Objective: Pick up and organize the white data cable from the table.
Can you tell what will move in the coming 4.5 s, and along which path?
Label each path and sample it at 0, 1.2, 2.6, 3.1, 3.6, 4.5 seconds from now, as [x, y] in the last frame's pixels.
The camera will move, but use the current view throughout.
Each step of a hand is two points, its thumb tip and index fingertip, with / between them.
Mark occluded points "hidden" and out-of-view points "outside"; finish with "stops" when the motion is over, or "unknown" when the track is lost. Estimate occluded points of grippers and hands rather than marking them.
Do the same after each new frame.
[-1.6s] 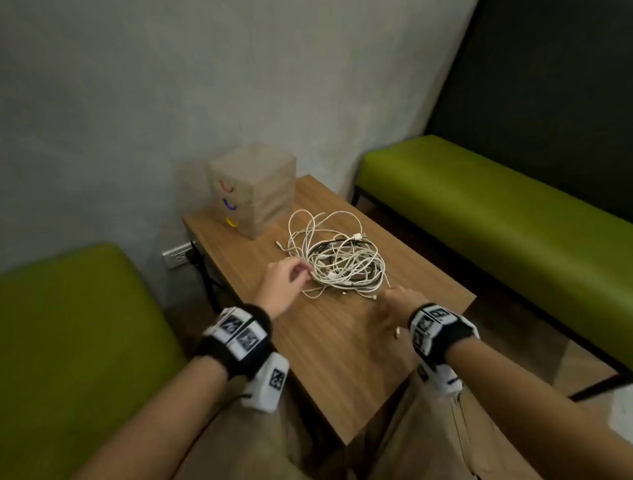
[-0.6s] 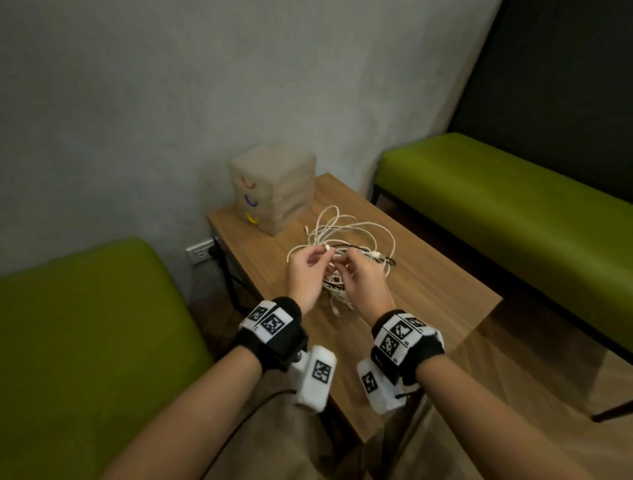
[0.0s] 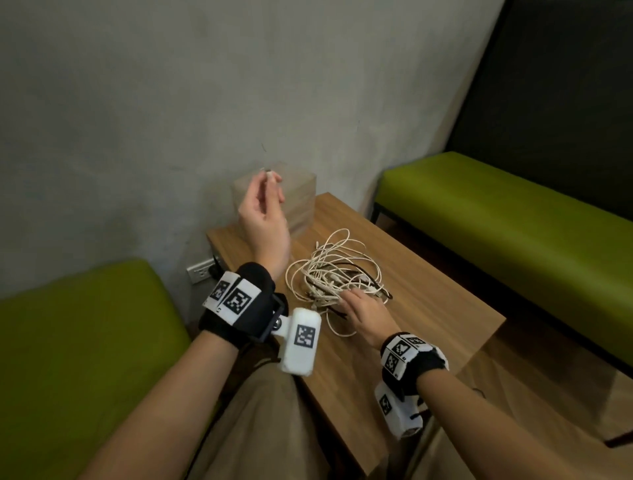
white data cable: [282, 213] [302, 215] [286, 257] [215, 178] [333, 367] [320, 264]
tangle of white and black cables: [338, 274] [348, 287] [352, 303] [350, 298] [357, 298] [353, 294]
left hand: [275, 180]/[289, 183] [270, 169]/[281, 176] [344, 263]/[354, 264] [303, 179]/[317, 185] [349, 259]/[354, 268] [283, 194]/[290, 199]
right hand: [340, 298]/[334, 296] [364, 309]/[353, 300] [343, 272]/[337, 275] [347, 290]/[345, 289] [356, 273]/[358, 274] [357, 289]/[358, 285]

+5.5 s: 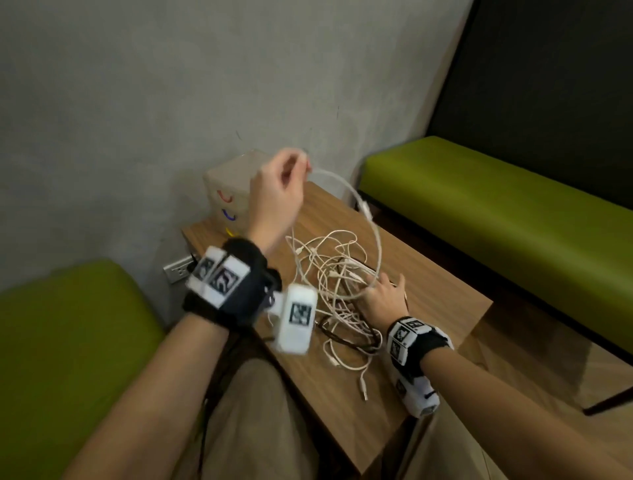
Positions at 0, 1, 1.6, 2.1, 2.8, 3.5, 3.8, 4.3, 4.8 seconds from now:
white data cable: [368, 216] [216, 291] [214, 348] [241, 258] [263, 248] [223, 196] [214, 190] [194, 172] [283, 243]
white data cable: hidden [274, 241] [274, 241] [265, 243] [276, 245] [253, 238] [246, 227] [243, 249] [227, 216]
tangle of white and black cables: [339, 292] [324, 292] [326, 292] [326, 292] [326, 292] [326, 292] [326, 292] [326, 292] [346, 280]
left hand: [303, 156]/[313, 163] [174, 231]/[179, 238] [182, 287]/[189, 295] [241, 256]/[249, 258] [260, 247]/[269, 247] [222, 187]/[243, 202] [217, 180]/[243, 193] [201, 181]/[219, 192] [267, 248]/[274, 255]
right hand: [352, 303]/[356, 295] [317, 284]/[316, 278] [285, 315]/[292, 309] [251, 263]/[263, 268] [268, 234]/[276, 231] [251, 276]/[246, 274] [251, 249]/[242, 242] [250, 262]/[250, 282] [278, 259]/[276, 267]

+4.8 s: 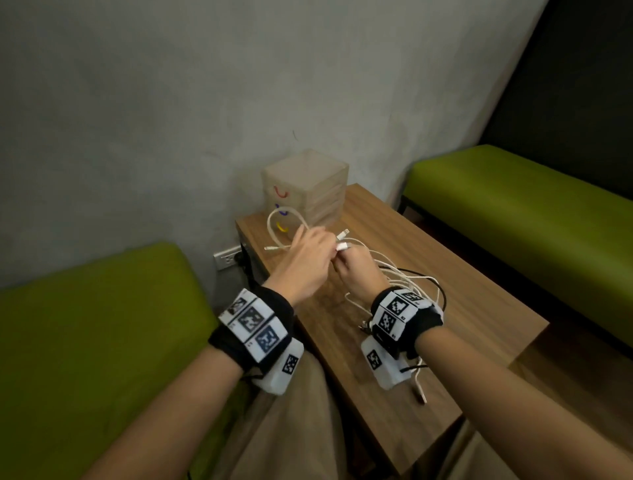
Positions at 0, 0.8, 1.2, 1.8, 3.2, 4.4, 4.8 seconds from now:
white data cable: [339, 240] [241, 253] [289, 237] [344, 218] [326, 236] [205, 317] [213, 310]
white data cable: [282, 212] [289, 217] [413, 227] [394, 194] [346, 237] [269, 290] [232, 300]
left hand: [323, 244]/[329, 251] [226, 149]/[241, 162] [337, 232]/[348, 231] [343, 227]/[353, 238] [319, 246]/[322, 257] [140, 222]/[163, 227] [183, 209]/[197, 217]
right hand: [331, 256]/[328, 263] [352, 278]/[352, 282] [357, 276]/[349, 260] [351, 282]/[347, 268] [325, 260]/[338, 276] [244, 229]/[233, 224] [202, 246]/[202, 243]

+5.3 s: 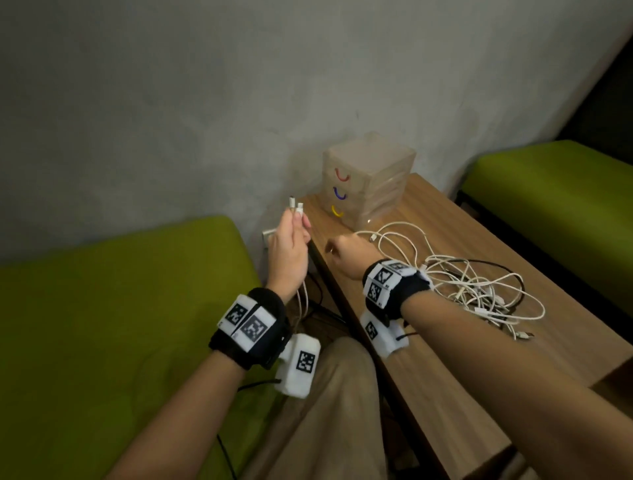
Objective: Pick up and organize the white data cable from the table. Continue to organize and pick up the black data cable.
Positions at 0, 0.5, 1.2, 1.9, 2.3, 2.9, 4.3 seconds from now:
white data cable: [301, 297] [311, 304] [326, 294] [323, 288] [296, 251] [380, 217] [349, 272]
white data cable: [306, 297] [313, 304] [328, 294] [325, 288] [298, 251] [385, 217] [353, 268]
white data cable: [364, 233] [342, 243] [330, 211] [340, 207] [323, 223] [397, 229] [377, 213]
tangle of white and black cables: [467, 284] [467, 284] [467, 284] [467, 284] [467, 284] [467, 284] [428, 280]
left hand: [297, 211]/[310, 227] [312, 225]/[323, 244] [323, 215]/[342, 223] [337, 205]/[352, 212] [251, 171]/[271, 182] [381, 227]/[380, 236] [351, 180]/[366, 191]
right hand: [335, 252]/[328, 250] [342, 249]/[336, 244] [329, 209]/[328, 209] [339, 212]/[347, 199] [373, 256]/[376, 274] [384, 245]/[386, 255] [409, 277]/[414, 278]

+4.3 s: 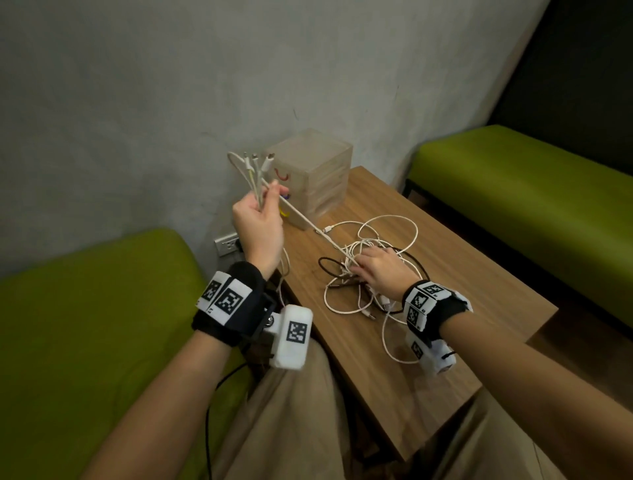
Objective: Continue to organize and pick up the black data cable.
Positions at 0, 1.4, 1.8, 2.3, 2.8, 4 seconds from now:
white data cable: [284, 272] [311, 212] [286, 200] [328, 230] [331, 223] [314, 218]
white data cable: [287, 267] [318, 212] [292, 198] [331, 231] [334, 223] [320, 218]
white data cable: [297, 211] [310, 183] [294, 171] [307, 193] [314, 189] [305, 189]
tangle of white and black cables: [371, 269] [364, 268] [360, 265] [361, 268] [362, 265] [358, 273]
left hand: [274, 181]/[290, 190] [329, 219]/[336, 225] [309, 201]/[320, 206] [357, 250]/[349, 254] [356, 237]/[352, 244] [338, 230]/[338, 235]
right hand: [352, 269]/[358, 269] [348, 266]/[353, 259] [343, 257]/[348, 250] [349, 259]/[348, 256] [351, 259]/[357, 250] [358, 245]/[366, 270]

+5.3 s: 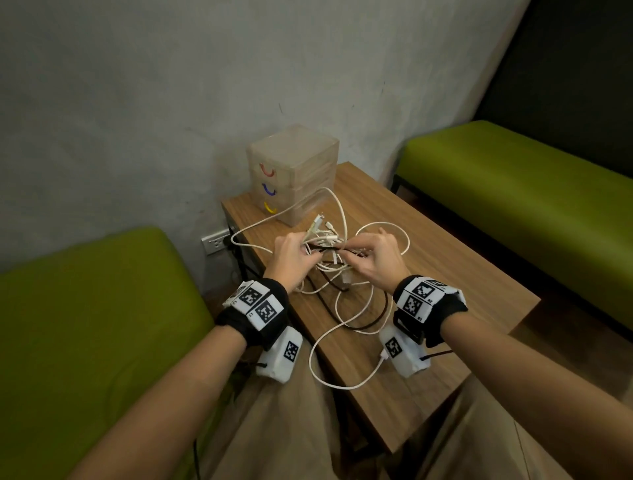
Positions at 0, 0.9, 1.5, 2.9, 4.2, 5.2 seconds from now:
white data cable: [307, 196] [304, 194] [307, 198] [311, 175] [327, 150] [308, 184]
left hand: [320, 251]/[321, 242] [345, 257]/[334, 232] [308, 239]/[314, 235] [341, 251]/[336, 239] [335, 251]/[329, 245] [319, 224]/[327, 238]
right hand: [339, 249]/[334, 246] [340, 249]/[335, 242] [335, 252]/[333, 250] [350, 211]/[344, 215] [381, 163]/[364, 178] [320, 228]/[332, 236]

